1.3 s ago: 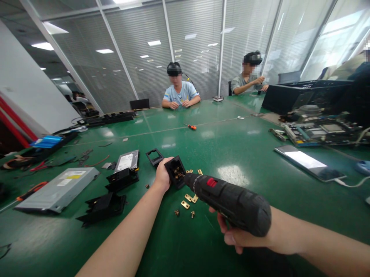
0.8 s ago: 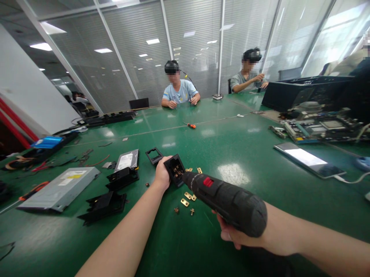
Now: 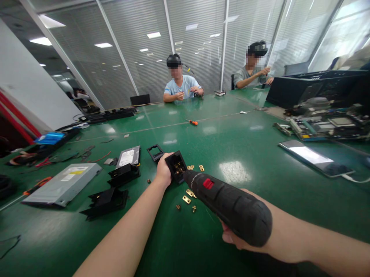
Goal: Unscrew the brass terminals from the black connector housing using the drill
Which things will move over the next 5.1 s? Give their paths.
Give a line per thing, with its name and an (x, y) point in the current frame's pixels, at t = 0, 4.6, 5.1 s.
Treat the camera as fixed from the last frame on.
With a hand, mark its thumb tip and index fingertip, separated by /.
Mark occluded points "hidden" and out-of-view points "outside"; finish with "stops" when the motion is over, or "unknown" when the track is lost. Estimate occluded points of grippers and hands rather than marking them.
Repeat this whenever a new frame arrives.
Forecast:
right hand: (226, 250)/(223, 226) (229, 260)/(227, 246) unknown

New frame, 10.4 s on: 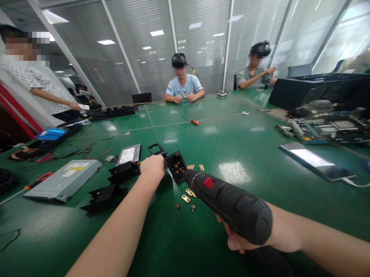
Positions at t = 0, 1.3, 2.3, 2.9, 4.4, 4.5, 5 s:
left hand: (162, 167)/(164, 167) (166, 159)/(166, 158) (170, 145)/(177, 152) (170, 146)/(178, 155) (175, 154)/(179, 156) stops
right hand: (227, 263)/(235, 242) (236, 260)/(226, 230) outside/(226, 233) outside/(229, 232) (232, 258)/(234, 237) (233, 260)/(236, 240) (233, 264)/(219, 226)

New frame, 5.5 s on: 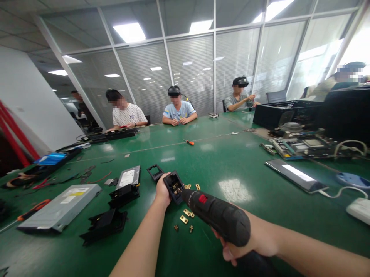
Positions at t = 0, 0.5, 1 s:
black cordless drill: (219, 215) (219, 221) (225, 238)
right hand: outside/(222, 243) outside/(229, 244) outside/(233, 256)

